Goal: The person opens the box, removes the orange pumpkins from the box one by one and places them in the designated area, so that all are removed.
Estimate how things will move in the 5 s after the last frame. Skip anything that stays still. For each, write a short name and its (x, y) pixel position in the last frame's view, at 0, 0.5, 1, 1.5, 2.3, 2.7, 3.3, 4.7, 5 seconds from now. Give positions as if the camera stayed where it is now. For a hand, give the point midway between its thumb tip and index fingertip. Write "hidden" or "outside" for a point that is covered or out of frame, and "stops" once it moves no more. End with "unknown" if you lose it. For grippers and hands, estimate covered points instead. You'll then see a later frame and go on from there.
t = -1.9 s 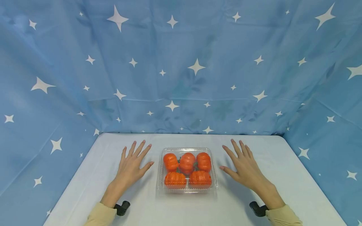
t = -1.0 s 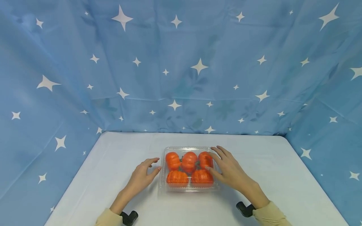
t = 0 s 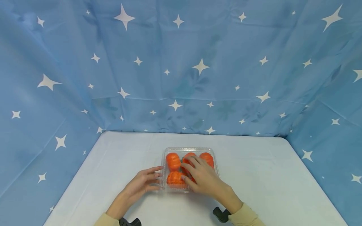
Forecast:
clear plastic box lid: (190, 169) (190, 169) (190, 169) (190, 169) (188, 170) (189, 169) (189, 169) (186, 164) (185, 158)
left hand: (163, 171) (163, 174) (164, 174) (164, 175) (162, 175) (162, 175) (162, 174) (160, 175) (159, 178)
right hand: (183, 172) (174, 183) (174, 181) (178, 182) (196, 183) (203, 183) (211, 179) (213, 175) (213, 163)

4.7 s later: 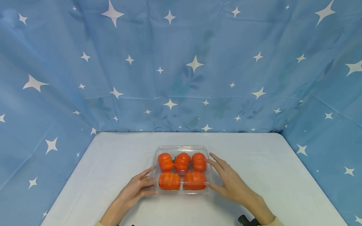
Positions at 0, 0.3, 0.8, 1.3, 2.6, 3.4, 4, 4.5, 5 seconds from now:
clear plastic box lid: (182, 163) (181, 157) (180, 140) (178, 132) (177, 143) stops
small orange pumpkin: (199, 162) (199, 162) (199, 162) (199, 162) (199, 162) (199, 162) (199, 162) (188, 169) (189, 168)
left hand: (156, 175) (155, 178) (155, 178) (152, 180) (153, 181) (153, 177) (155, 170) stops
right hand: (210, 174) (208, 161) (207, 139) (203, 128) (202, 143) (204, 154) (200, 162) (197, 169) (197, 169)

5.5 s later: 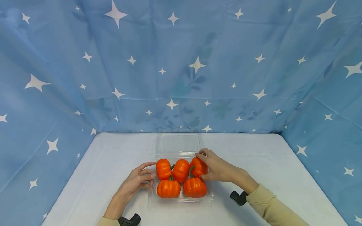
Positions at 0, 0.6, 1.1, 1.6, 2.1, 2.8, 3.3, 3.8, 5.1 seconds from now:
small orange pumpkin: (199, 166) (200, 164) (202, 161) (210, 156) (218, 154) (224, 154) stops
right hand: (200, 168) (204, 165) (208, 163) (215, 158) (225, 155) (231, 155) (232, 155) (233, 152) (206, 165)

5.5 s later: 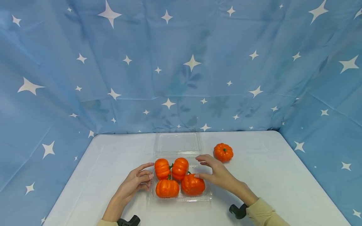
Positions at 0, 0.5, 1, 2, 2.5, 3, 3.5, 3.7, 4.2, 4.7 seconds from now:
small orange pumpkin: (193, 185) (191, 188) (189, 189) (190, 189) (195, 184) (201, 177) (214, 172) (220, 171) (232, 170) (242, 167)
right hand: (198, 169) (192, 177) (189, 184) (192, 186) (196, 183) (203, 177) (216, 172) (222, 172) (234, 170) (244, 166)

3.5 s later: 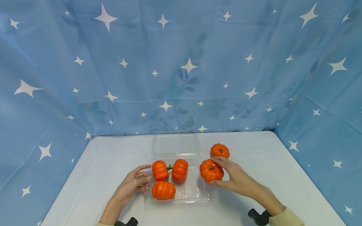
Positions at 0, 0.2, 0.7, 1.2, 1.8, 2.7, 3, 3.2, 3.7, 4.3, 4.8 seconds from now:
small orange pumpkin: (212, 171) (217, 171) (229, 170) (238, 166) (240, 161) stops
right hand: (213, 172) (219, 171) (231, 170) (240, 166) (243, 161) (241, 159) (239, 156) (235, 156) (219, 153) (199, 154) (184, 159)

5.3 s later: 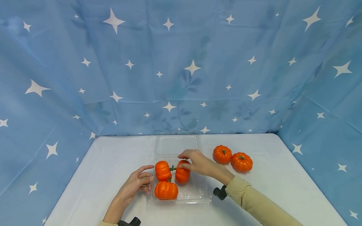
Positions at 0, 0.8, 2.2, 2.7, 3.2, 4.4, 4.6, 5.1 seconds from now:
small orange pumpkin: (183, 171) (187, 177) (192, 174) (205, 169) (216, 166) stops
right hand: (182, 163) (189, 172) (199, 173) (212, 169) (224, 167) (222, 171) (222, 170) (223, 167)

